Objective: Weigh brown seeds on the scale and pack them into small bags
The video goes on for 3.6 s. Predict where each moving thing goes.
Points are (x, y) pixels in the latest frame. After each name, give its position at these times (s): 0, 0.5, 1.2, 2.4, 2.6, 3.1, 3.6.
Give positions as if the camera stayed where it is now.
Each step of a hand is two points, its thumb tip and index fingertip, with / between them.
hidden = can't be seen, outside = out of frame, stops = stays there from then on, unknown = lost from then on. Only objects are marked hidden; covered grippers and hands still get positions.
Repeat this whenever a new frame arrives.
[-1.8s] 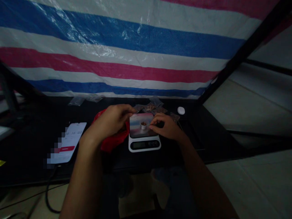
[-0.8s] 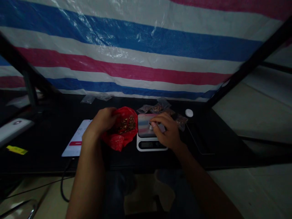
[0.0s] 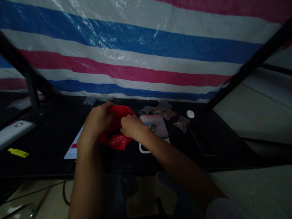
left hand: (112, 112)/(116, 108) (112, 111)/(116, 106) (125, 128)/(132, 127) (131, 129)/(134, 132) (131, 128)/(133, 131) (140, 119)/(143, 120) (155, 123)/(159, 126)
right hand: (122, 128)/(123, 126) (128, 126)/(123, 127) (150, 117)/(150, 123) (155, 123)/(153, 122) (153, 117)/(151, 121) (165, 117)/(156, 118) (169, 127)/(166, 129)

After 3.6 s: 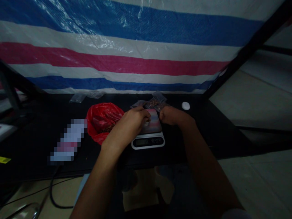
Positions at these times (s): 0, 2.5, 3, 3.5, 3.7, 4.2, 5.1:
right hand: (162, 120)/(160, 122) (124, 130)/(123, 133) (118, 127)/(116, 129) (119, 126)/(116, 128) (119, 124)/(116, 127) (138, 114)/(133, 115) (147, 119)/(142, 120)

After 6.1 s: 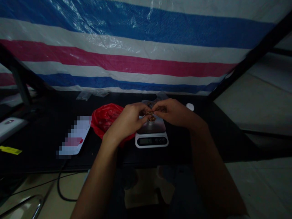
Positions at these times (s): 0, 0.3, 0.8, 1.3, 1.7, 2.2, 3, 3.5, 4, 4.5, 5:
small clear zip bag: (145, 102) (145, 102) (145, 102) (145, 102) (145, 102) (145, 102) (145, 102) (144, 104) (133, 102) (124, 103) (140, 115)
left hand: (150, 116)/(153, 115) (151, 118)/(156, 116) (150, 117)/(157, 111) (150, 115)/(158, 108) (149, 115)/(158, 107) (148, 116)/(160, 107) (135, 108)/(141, 102) (137, 107)/(137, 106) (130, 98)/(131, 102) (114, 95)/(115, 101) (146, 122)/(141, 104)
right hand: (155, 113)/(151, 115) (157, 116)/(152, 117) (157, 115)/(153, 119) (157, 118)/(154, 120) (161, 118)/(158, 122) (154, 126)/(152, 130) (154, 112)/(152, 116) (156, 108)/(155, 112) (161, 118)/(154, 114) (154, 125)/(149, 117) (154, 123)/(151, 117)

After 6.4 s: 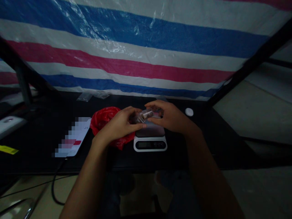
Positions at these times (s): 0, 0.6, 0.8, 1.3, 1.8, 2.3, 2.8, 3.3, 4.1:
small clear plastic cup: (147, 114) (151, 106) (151, 118) (150, 120) (149, 122) stops
small clear zip bag: (137, 118) (135, 114) (131, 114) (138, 112) (137, 112) (141, 114) (143, 119) (143, 116) (121, 108)
left hand: (147, 126)/(144, 113) (140, 117)/(138, 105) (137, 109)/(134, 104) (150, 115)/(136, 101) (149, 117)/(140, 99) (137, 104)/(139, 105) (144, 110)/(144, 112) (143, 108)/(142, 110) (122, 94)/(120, 98)
right hand: (150, 118)/(143, 108) (152, 115)/(149, 103) (151, 123)/(149, 117) (151, 112)/(148, 111) (146, 115)/(144, 117) (149, 109)/(150, 112) (147, 112)/(146, 114) (147, 110)/(149, 113) (164, 145)/(170, 138)

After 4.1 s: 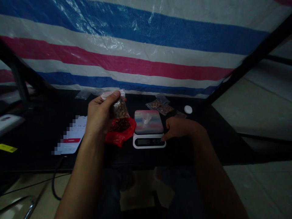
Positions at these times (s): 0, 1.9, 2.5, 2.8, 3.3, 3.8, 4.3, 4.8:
red plastic bag of seeds: (118, 128) (111, 124) (110, 125) (109, 125) (112, 126) (114, 127) (115, 128) (118, 127)
small clear zip bag: (119, 105) (139, 104) stops
left hand: (120, 92)/(118, 95) (101, 107)/(101, 108) (107, 107)/(106, 102) (105, 108)/(110, 104) unknown
right hand: (163, 142)/(169, 135) (135, 131)/(126, 135) (120, 131)/(114, 134) (116, 132)/(115, 129) (120, 134)/(119, 132) (122, 131)/(120, 130) (123, 128)/(122, 130) (120, 124)/(118, 125)

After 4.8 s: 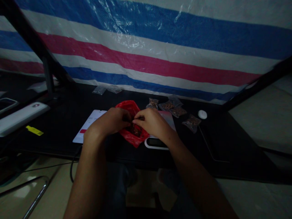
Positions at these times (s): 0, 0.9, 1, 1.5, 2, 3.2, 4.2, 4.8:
left hand: (127, 123)/(131, 124) (133, 124)/(137, 125) (134, 125)/(137, 124) (135, 125)/(138, 125) (136, 126)/(139, 125) (148, 118)/(150, 117) unknown
right hand: (134, 121)/(132, 122) (160, 112)/(158, 113) (160, 113)/(158, 114) (160, 115)/(158, 114) (156, 112)/(155, 113) (161, 111)/(157, 114) (171, 118)/(168, 120) (169, 111)/(165, 112)

